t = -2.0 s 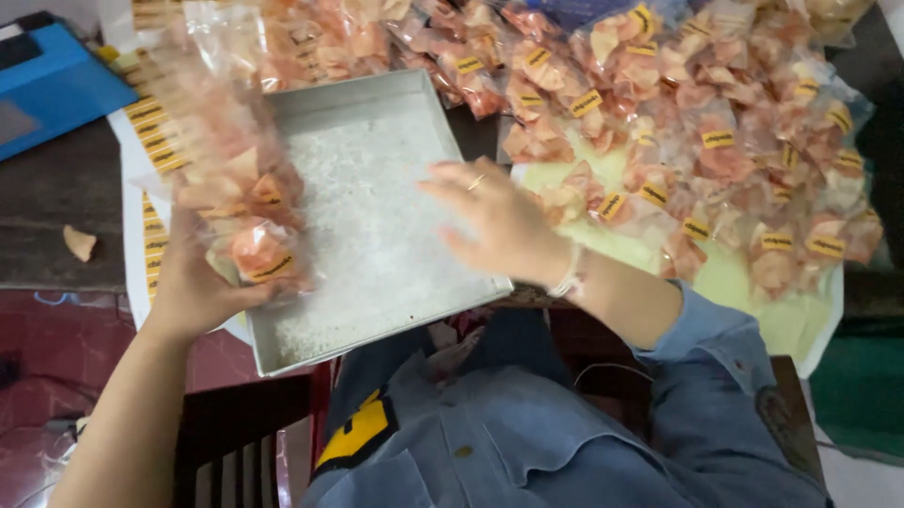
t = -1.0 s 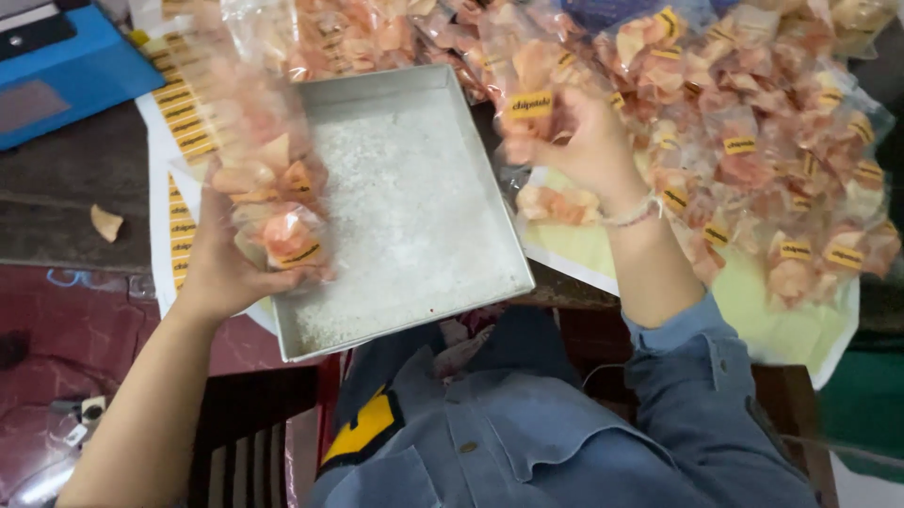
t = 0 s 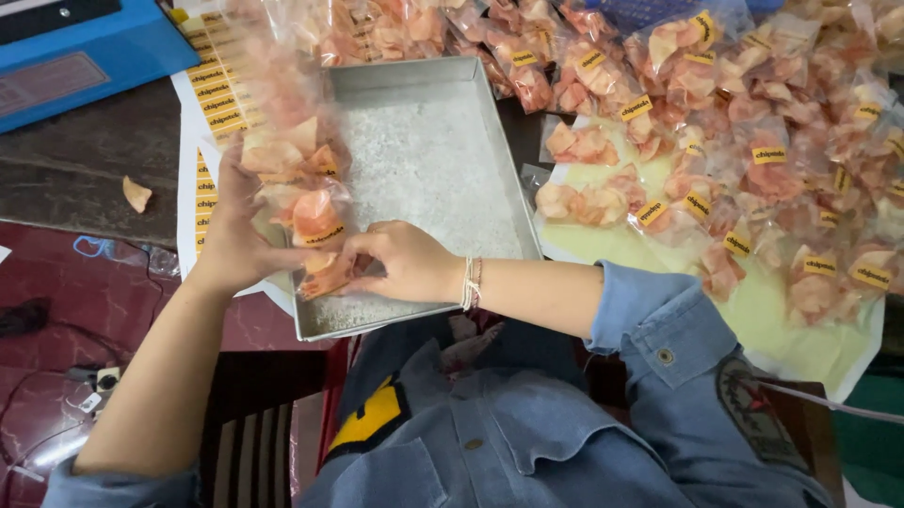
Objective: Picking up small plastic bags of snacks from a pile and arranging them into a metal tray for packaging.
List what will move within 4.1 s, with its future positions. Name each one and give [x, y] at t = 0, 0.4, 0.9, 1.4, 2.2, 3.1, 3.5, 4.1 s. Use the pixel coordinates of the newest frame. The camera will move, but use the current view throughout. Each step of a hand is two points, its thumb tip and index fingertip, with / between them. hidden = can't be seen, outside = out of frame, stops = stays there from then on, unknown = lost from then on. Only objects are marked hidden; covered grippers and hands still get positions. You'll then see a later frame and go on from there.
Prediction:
small snack bag with yellow label: [323, 272] [317, 262] stops
clear bag of pale chips: [578, 203] [578, 203] [578, 203] [610, 194] [545, 184] stops
small snack bag with yellow label: [579, 143] [579, 143] [579, 143] [579, 143] [581, 146] [575, 171] [465, 199] [366, 259]
left hand: [321, 264]/[232, 136] [262, 297]/[233, 133] [327, 284]/[243, 177] [326, 282]/[247, 176] [327, 283]/[248, 177] [330, 287]/[249, 180] [329, 282]/[246, 176] [328, 284]/[233, 179]
right hand: [340, 295]/[350, 273] [336, 291]/[350, 266] [419, 240]/[411, 208] [590, 205]/[589, 171] [607, 151]/[583, 106] [561, 184]/[605, 164] [469, 214]/[462, 208] [376, 293]/[346, 254]

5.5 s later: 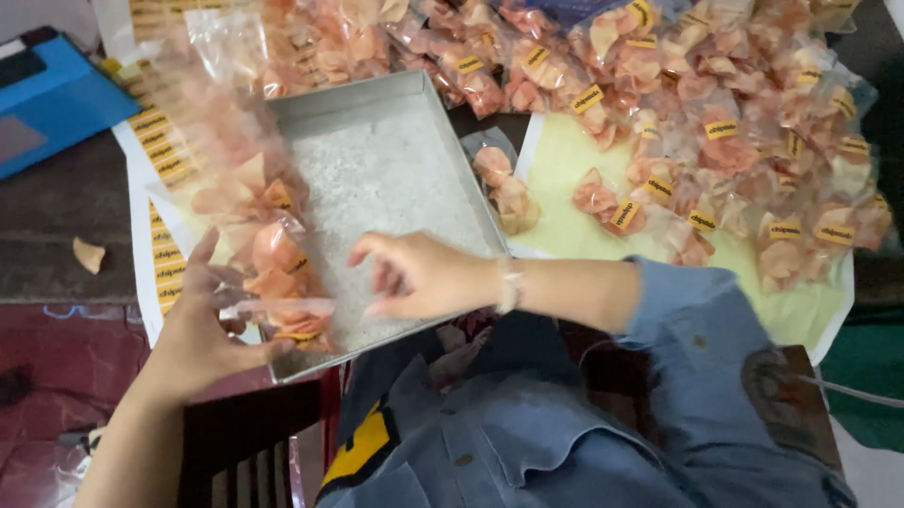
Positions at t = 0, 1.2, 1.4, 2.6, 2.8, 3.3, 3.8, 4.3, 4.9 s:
small snack bag with yellow label: [620, 27] [467, 26] [338, 69] [294, 98] stops
small snack bag with yellow label: [638, 59] [638, 59] [638, 59] [638, 59] [638, 59] [638, 59] [638, 59] [623, 71] [367, 109]
left hand: [283, 347]/[251, 315] [279, 344]/[189, 233] [278, 345]/[194, 239] [275, 341]/[197, 243] [282, 344]/[198, 243] [295, 343]/[193, 232] [293, 341]/[200, 233] stops
right hand: [372, 317]/[354, 268] [469, 25]/outside [339, 85]/[345, 47] [326, 312]/[299, 176] [301, 337]/[283, 182] [285, 324]/[304, 165] [605, 66]/[634, 21] [609, 86]/[650, 68] [365, 131]/[369, 112]

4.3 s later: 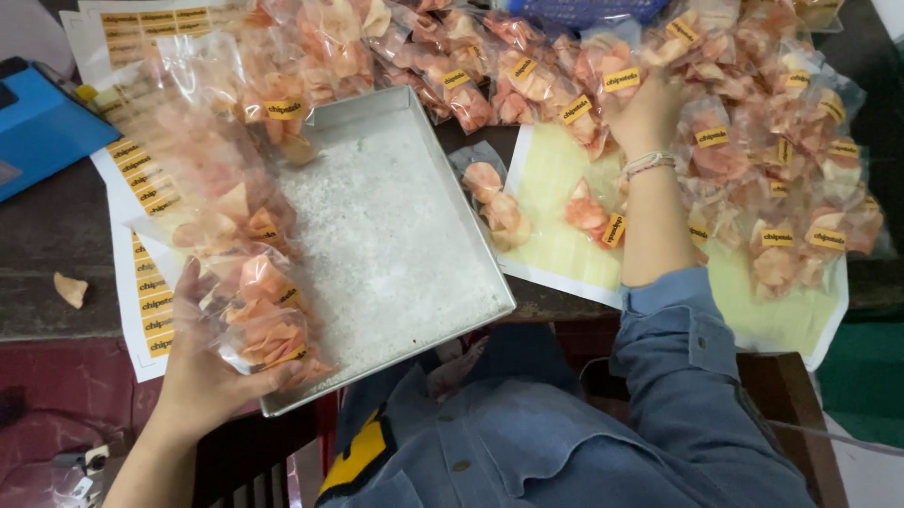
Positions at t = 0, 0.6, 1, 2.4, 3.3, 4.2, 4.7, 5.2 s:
small snack bag with yellow label: [617, 78] [356, 136] [285, 124] [290, 136] hidden hidden hidden hidden
small snack bag with yellow label: [674, 42] [674, 42] [674, 42] [683, 17] [292, 126] [285, 129] stops
right hand: [603, 93]/[645, 73] [358, 154]/[361, 134] [292, 137]/[316, 124] [668, 15]/outside [308, 169]/[311, 101] [319, 182]/[335, 118] [549, 87]/[552, 81] [527, 127]/[539, 105]

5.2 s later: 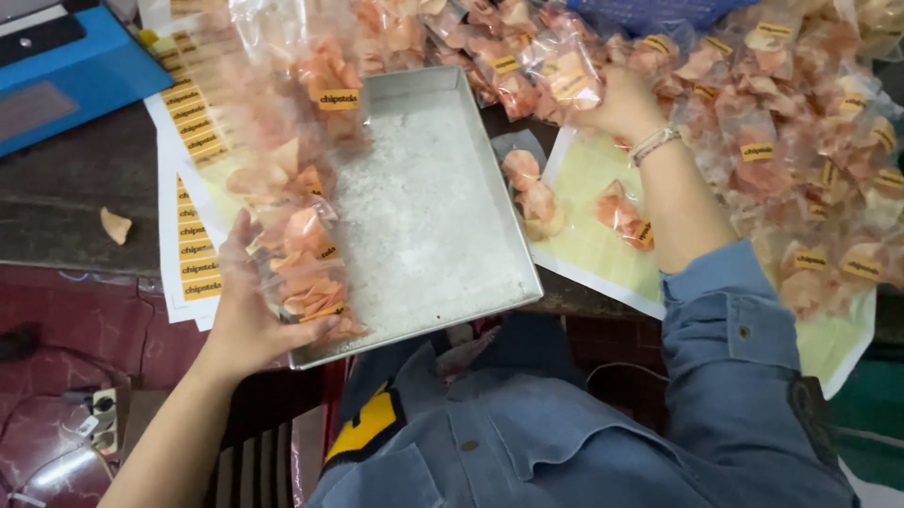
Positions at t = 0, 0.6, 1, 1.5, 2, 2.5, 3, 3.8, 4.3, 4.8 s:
small snack bag with yellow label: [569, 78] [358, 129] [346, 139] [342, 139] [346, 142] stops
small snack bag with yellow label: [650, 56] [650, 56] [650, 56] [650, 56] [650, 56] [650, 56] [650, 56] [414, 133] [358, 166] [364, 173]
left hand: [329, 324]/[243, 217] [330, 326]/[244, 218] [330, 323]/[231, 215] [335, 326]/[237, 216] [333, 326]/[233, 216] [346, 330]/[191, 246] [372, 313]/[410, 276] [366, 291]/[376, 243] stops
right hand: [568, 119]/[584, 98] [362, 168]/[365, 131] [350, 169]/[363, 136] [340, 177]/[359, 136] [339, 193]/[374, 128] [575, 104]/[600, 46] [638, 60]/[663, 28] [423, 165]/[424, 105] [358, 188]/[371, 153] [384, 202]/[403, 142]

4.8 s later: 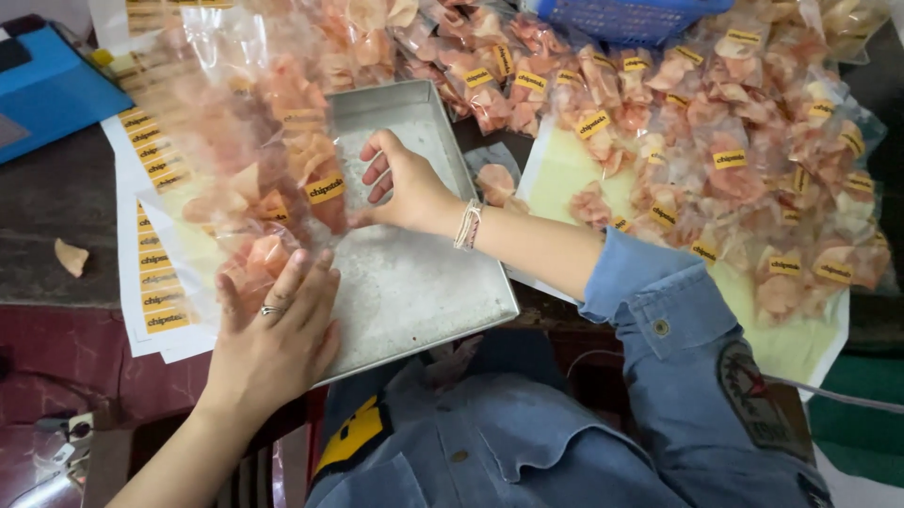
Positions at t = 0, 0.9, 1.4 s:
small snack bag with yellow label: [597, 135] [589, 133] [364, 224]
right hand: [349, 223]/[367, 160] [587, 141]/[621, 147] [369, 251]/[382, 222]

